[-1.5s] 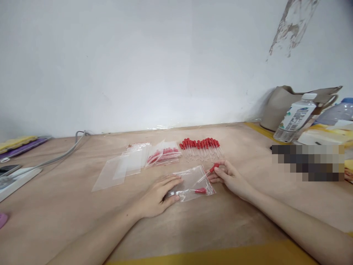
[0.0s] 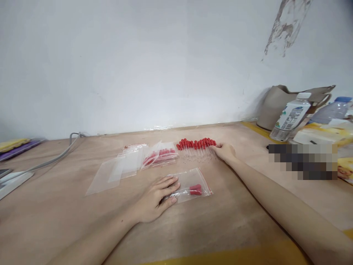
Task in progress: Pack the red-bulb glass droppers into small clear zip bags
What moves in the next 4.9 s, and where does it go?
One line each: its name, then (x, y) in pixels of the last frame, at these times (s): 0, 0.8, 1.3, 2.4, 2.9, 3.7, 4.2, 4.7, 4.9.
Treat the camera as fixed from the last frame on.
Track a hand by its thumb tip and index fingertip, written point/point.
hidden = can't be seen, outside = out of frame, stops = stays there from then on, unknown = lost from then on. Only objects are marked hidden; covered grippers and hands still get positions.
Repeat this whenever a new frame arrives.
red-bulb glass dropper: (220, 151) (214, 165) (199, 178) (185, 186) stops
red-bulb glass dropper: hidden hidden hidden (217, 150) (216, 149) (213, 161) (215, 162) (209, 167) (209, 167)
left hand: (175, 199)/(182, 184) (176, 200)/(182, 184) (175, 200)/(181, 178) (175, 200)/(170, 194) (175, 200)/(177, 184) unknown
right hand: (211, 147)/(215, 150) (211, 162)/(219, 150) (208, 177)/(205, 172) (216, 145)/(220, 147) (210, 147)/(213, 149) (208, 161)/(222, 147) (214, 159)/(221, 153) (209, 163)/(215, 157) (210, 163)/(214, 157)

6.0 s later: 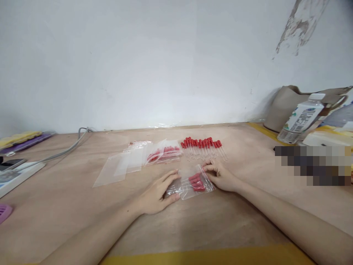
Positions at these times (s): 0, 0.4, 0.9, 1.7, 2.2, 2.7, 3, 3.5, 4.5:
red-bulb glass dropper: (188, 180) (187, 180) (187, 180) (187, 180) (187, 180) (187, 180) (187, 180) (187, 180) (190, 170)
red-bulb glass dropper: hidden (222, 150) (226, 144) (202, 172) (199, 176) (192, 174) (189, 174) (186, 175) (190, 166)
right hand: (203, 174)/(200, 176) (224, 148)/(227, 146) (222, 143)/(225, 138) (211, 164)/(213, 165) (206, 177)/(202, 175) (203, 171)/(200, 169) (200, 169)/(202, 171) (204, 171)/(202, 175) (206, 169)/(198, 167)

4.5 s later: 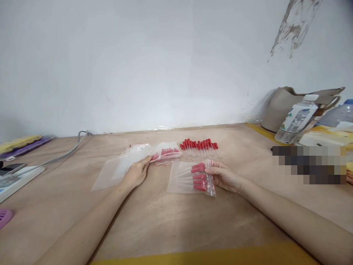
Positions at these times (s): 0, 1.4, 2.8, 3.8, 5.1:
clear zip bag: (191, 178) (145, 156) stops
clear zip bag: (109, 173) (117, 155) (186, 183) (184, 182) (188, 182)
red-bulb glass dropper: (218, 152) (219, 151) (211, 165) (194, 182) (192, 192)
left hand: (150, 162)/(153, 156) (122, 157)/(122, 154) (178, 193)/(184, 179) (180, 195)/(186, 177) (180, 198)/(187, 186)
right hand: (205, 171)/(197, 168) (217, 148)/(218, 146) (208, 162)/(214, 153) (203, 185)/(203, 180) (208, 188)/(208, 188)

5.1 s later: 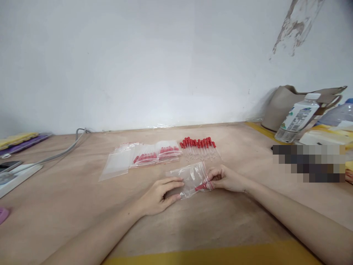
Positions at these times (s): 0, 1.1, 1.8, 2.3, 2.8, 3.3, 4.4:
red-bulb glass dropper: (217, 150) (223, 148) (210, 168) (203, 178) (192, 183) stops
red-bulb glass dropper: hidden hidden hidden hidden hidden (213, 147) (218, 159)
right hand: (208, 187)/(208, 187) (220, 148)/(224, 138) (213, 162)/(220, 161) (213, 180)/(214, 177) (204, 179)/(205, 180) (216, 150)/(220, 149) (215, 157)/(225, 143)

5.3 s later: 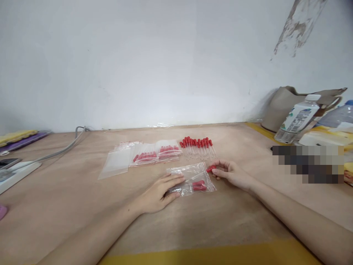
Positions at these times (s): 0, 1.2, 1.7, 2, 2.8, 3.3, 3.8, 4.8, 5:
red-bulb glass dropper: (202, 173) (188, 181) stops
red-bulb glass dropper: hidden (212, 148) (221, 146) (217, 156) (206, 165) (200, 173) (188, 177) (189, 180) (189, 180)
right hand: (212, 171)/(211, 168) (213, 145)/(217, 144) (219, 144)/(222, 138) (216, 151)/(225, 140) (210, 160)/(213, 158) (207, 172)/(204, 170) (200, 172)/(200, 174) (209, 144)/(211, 147) (211, 144)/(212, 149)

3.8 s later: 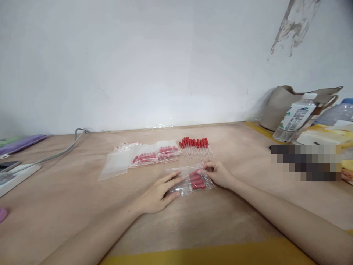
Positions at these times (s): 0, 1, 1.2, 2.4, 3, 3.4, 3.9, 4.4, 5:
red-bulb glass dropper: hidden (210, 147) (210, 147) (220, 150) (214, 165) (213, 165) (204, 175) (197, 172) (194, 172)
left hand: (178, 193)/(186, 178) (178, 194)/(186, 180) (178, 194)/(186, 180) (179, 199)/(189, 185) (180, 198)/(188, 182) stops
right hand: (199, 172)/(200, 174) (208, 144)/(210, 147) (210, 144)/(211, 149) (217, 147)/(224, 139) (212, 161)/(220, 155) (216, 159)/(220, 157) (214, 175)/(209, 173) (205, 171)/(205, 169) (204, 170)/(202, 168)

